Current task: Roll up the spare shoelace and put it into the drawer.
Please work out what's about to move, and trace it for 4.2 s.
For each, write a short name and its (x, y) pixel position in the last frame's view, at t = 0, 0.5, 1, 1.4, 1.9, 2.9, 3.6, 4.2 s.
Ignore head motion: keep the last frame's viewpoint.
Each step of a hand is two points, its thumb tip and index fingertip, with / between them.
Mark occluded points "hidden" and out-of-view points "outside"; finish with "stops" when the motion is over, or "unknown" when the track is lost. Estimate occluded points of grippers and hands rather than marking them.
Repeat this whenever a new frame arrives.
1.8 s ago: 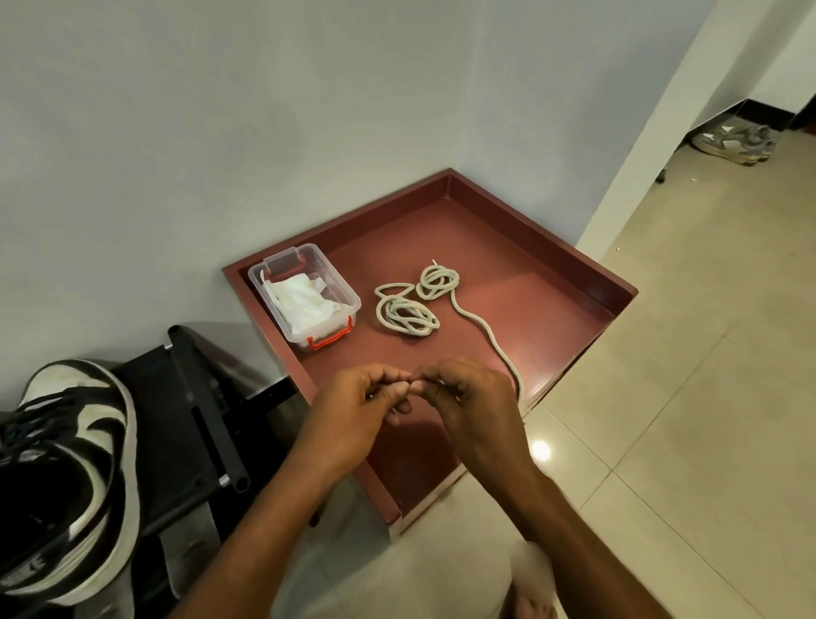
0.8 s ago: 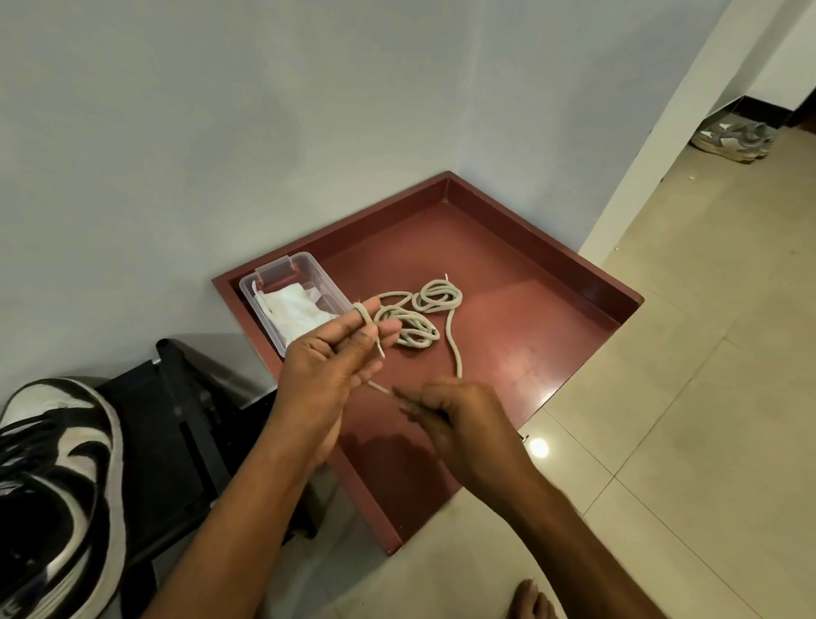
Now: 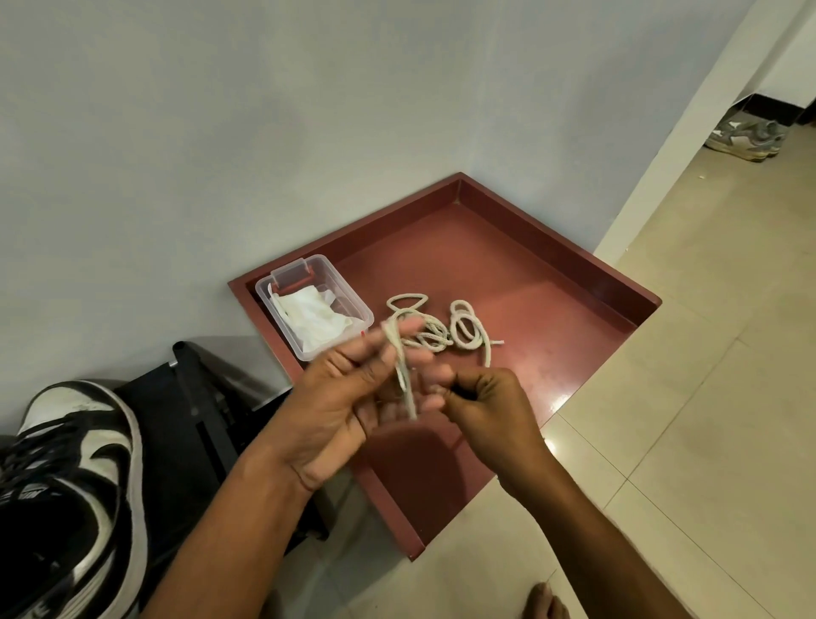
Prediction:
beige shoelace: (408, 361) (420, 379) (383, 352) (426, 399) (359, 345) (428, 403) (420, 412) (388, 373)
left hand: (403, 355)/(431, 329) (414, 398)/(436, 387) (370, 333)/(395, 303) (417, 405)/(436, 408) (340, 324)/(363, 303) (393, 357)/(450, 352) (370, 338)/(447, 370) (382, 348)/(397, 326)
right hand: (424, 390)/(414, 385) (430, 376)/(429, 357) (393, 412)/(388, 401) (433, 374)/(431, 355) (390, 424)/(387, 410) (433, 386)/(425, 382) (438, 380)/(424, 373) (405, 388)/(393, 378)

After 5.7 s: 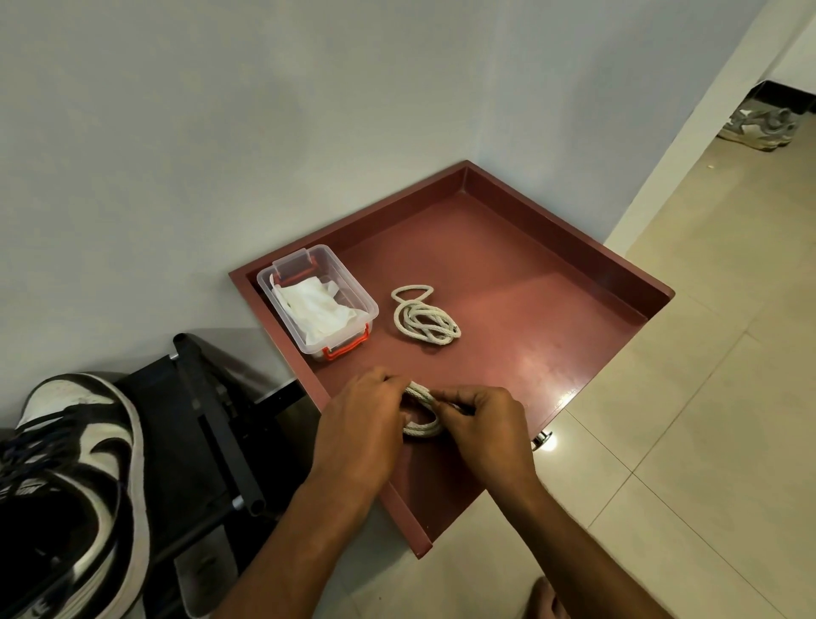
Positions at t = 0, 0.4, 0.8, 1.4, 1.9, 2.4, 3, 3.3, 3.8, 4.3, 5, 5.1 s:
beige shoelace: (425, 318) (425, 318) (419, 318) (463, 365) (491, 408) (512, 361) (512, 381) (537, 350) (537, 336) (517, 413) (413, 389) (436, 384)
left hand: (415, 400)/(412, 355) (414, 392)/(410, 348) (414, 375)/(416, 354) (433, 367)/(441, 323) (481, 384)/(489, 360) (464, 369)/(483, 375) (474, 377)/(490, 385) (474, 377)/(493, 384) (474, 377)/(500, 387) (476, 377)/(496, 367) (390, 321)/(402, 297) (414, 341)/(429, 317)
right hand: (433, 399)/(425, 386) (436, 392)/(434, 377) (454, 345)/(450, 327) (482, 348)/(475, 340) (479, 350)/(469, 333) (582, 309)/(584, 285) (516, 358)/(500, 322) (586, 312)/(578, 302) (541, 319)/(536, 298) (485, 368)/(463, 363) (436, 408)/(420, 396) (449, 385)/(435, 365)

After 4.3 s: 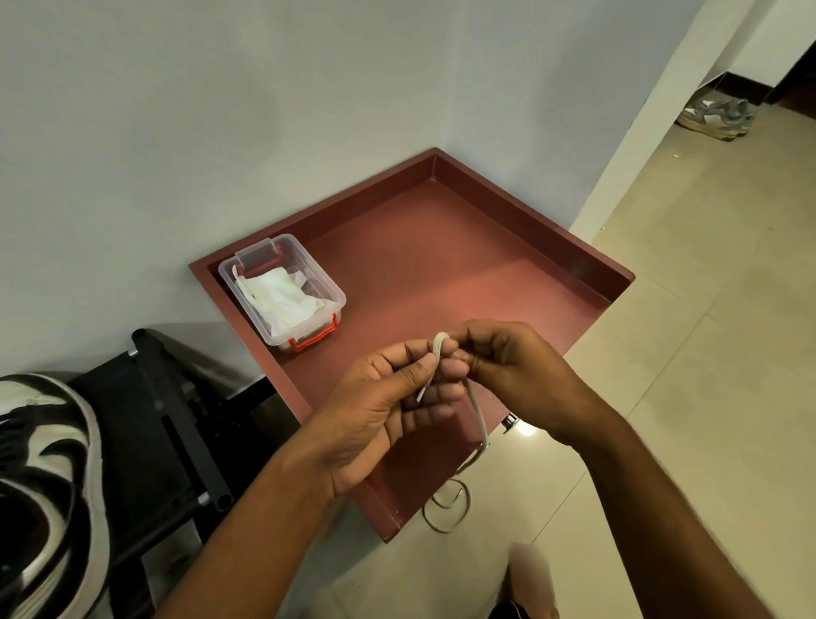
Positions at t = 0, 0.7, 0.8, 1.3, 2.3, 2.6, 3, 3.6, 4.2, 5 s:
beige shoelace: (469, 393) (372, 373) (395, 366) (428, 385) (360, 315) (401, 369) (351, 310) (382, 339) (422, 400) (393, 365)
left hand: (438, 361)/(459, 352) (352, 308)/(364, 284) (377, 328)/(393, 304) (423, 361)/(459, 346) (318, 288)/(361, 268) (394, 333)/(429, 349) (258, 274)/(357, 266) (291, 282)/(402, 297) (403, 338)/(452, 368) (386, 335)/(409, 330)
right hand: (450, 353)/(428, 348) (401, 394)/(385, 383) (412, 370)/(398, 351) (429, 339)/(420, 331) (396, 379)/(388, 371) (423, 338)/(418, 314) (398, 398)/(390, 389) (410, 370)/(400, 368) (442, 323)/(435, 307) (402, 359)/(391, 344)

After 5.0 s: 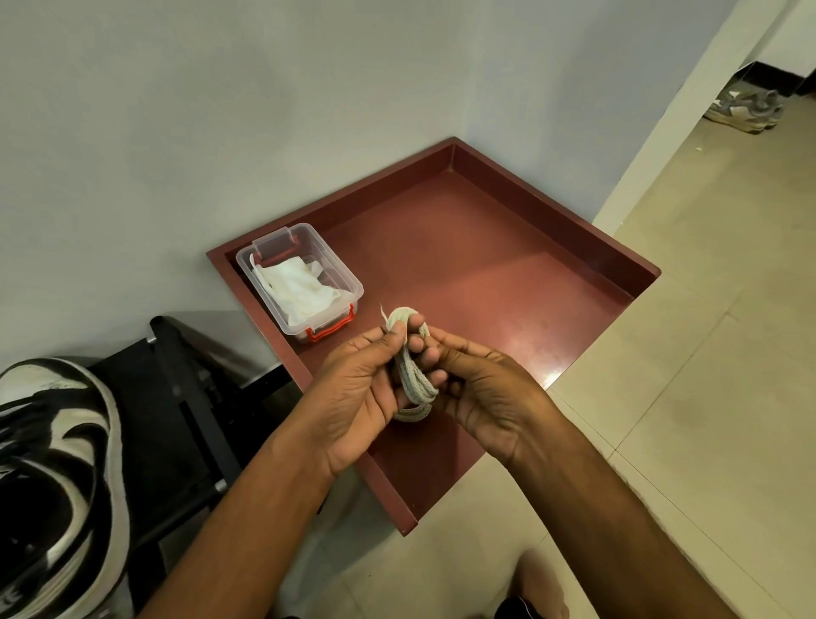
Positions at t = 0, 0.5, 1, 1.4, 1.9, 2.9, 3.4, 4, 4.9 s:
beige shoelace: (412, 357) (444, 341) (454, 350) (451, 349) (458, 349) stops
reddish-brown drawer: hidden hidden hidden hidden hidden (513, 415) (505, 413) (504, 413) (538, 454)
left hand: (406, 327)/(430, 322) (425, 342)/(420, 323) (437, 350)/(432, 328) (431, 346)/(430, 334) (450, 351)/(448, 349) (539, 446)/(530, 408) (543, 455)/(528, 408) (543, 460)/(535, 410) (680, 589)/(629, 508)
right hand: (421, 351)/(410, 335) (458, 335)/(459, 325) (458, 334)/(464, 333) (462, 333)/(464, 333) (531, 340)/(529, 329) (545, 416)/(528, 402) (562, 428)/(533, 410) (550, 427)/(532, 409) (630, 502)/(621, 498)

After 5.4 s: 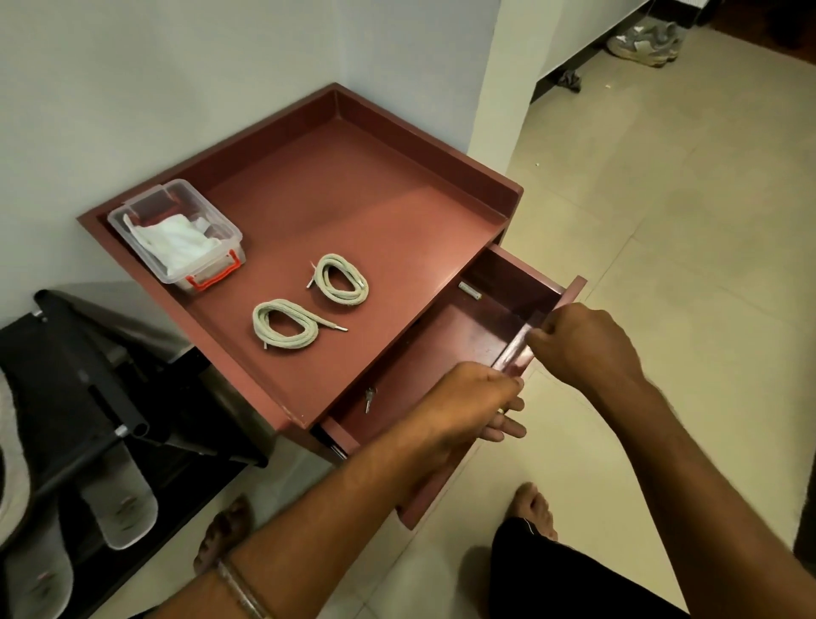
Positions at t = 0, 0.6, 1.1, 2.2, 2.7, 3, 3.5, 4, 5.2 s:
beige shoelace: (340, 279) (340, 279) (334, 279) (357, 287) (359, 286) (361, 282) (382, 276) (458, 297) (423, 371)
left hand: (517, 382)/(521, 393) (315, 273)/(325, 278) (323, 267)/(311, 271) (342, 279)/(328, 266) (346, 280)/(332, 273) (346, 273)/(334, 266) (384, 269)/(369, 271) (449, 299)/(450, 299) (413, 383)/(415, 381)
right hand: (539, 330)/(545, 345) (392, 281)/(385, 277) (342, 270)/(355, 268) (362, 282)/(365, 271) (369, 280)/(364, 277) (369, 277)/(364, 274) (387, 263)/(385, 262) (466, 276)/(454, 278) (430, 363)/(431, 354)

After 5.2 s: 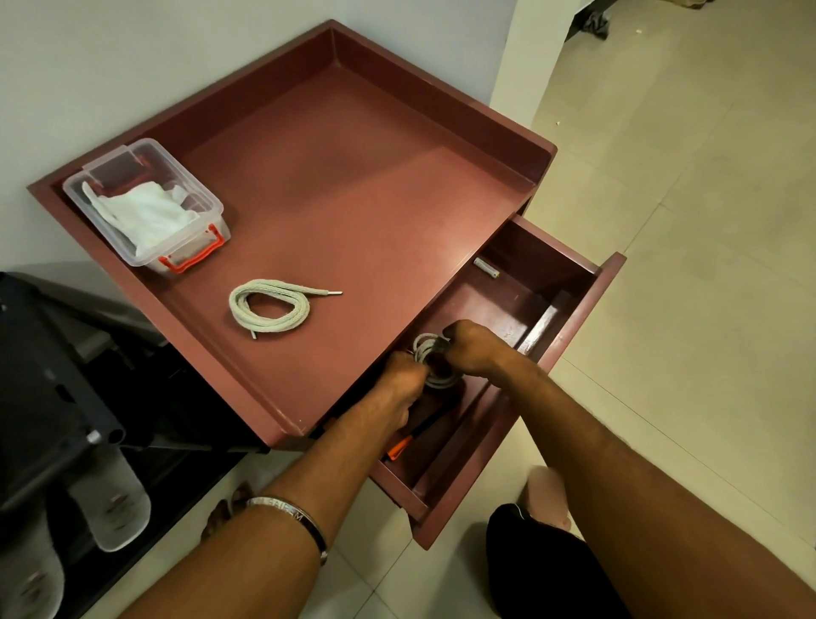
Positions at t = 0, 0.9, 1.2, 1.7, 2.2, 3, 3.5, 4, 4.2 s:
beige shoelace: (269, 306) (269, 306) (269, 306) (291, 305) (289, 309) (305, 283) (398, 270) (471, 318) (473, 337)
left hand: (425, 374)/(427, 371) (467, 362)/(468, 371) (377, 309)/(378, 325) (251, 271)/(242, 255) (249, 285)/(248, 282) (283, 276)/(274, 261) (377, 268)/(372, 261) (458, 326)/(454, 310) (464, 349)/(459, 334)
right hand: (444, 352)/(445, 341) (476, 315)/(485, 338) (404, 276)/(414, 299) (278, 275)/(305, 247) (285, 295)/(287, 287) (291, 275)/(297, 270) (411, 255)/(401, 253) (485, 299)/(472, 296) (483, 314)/(472, 312)

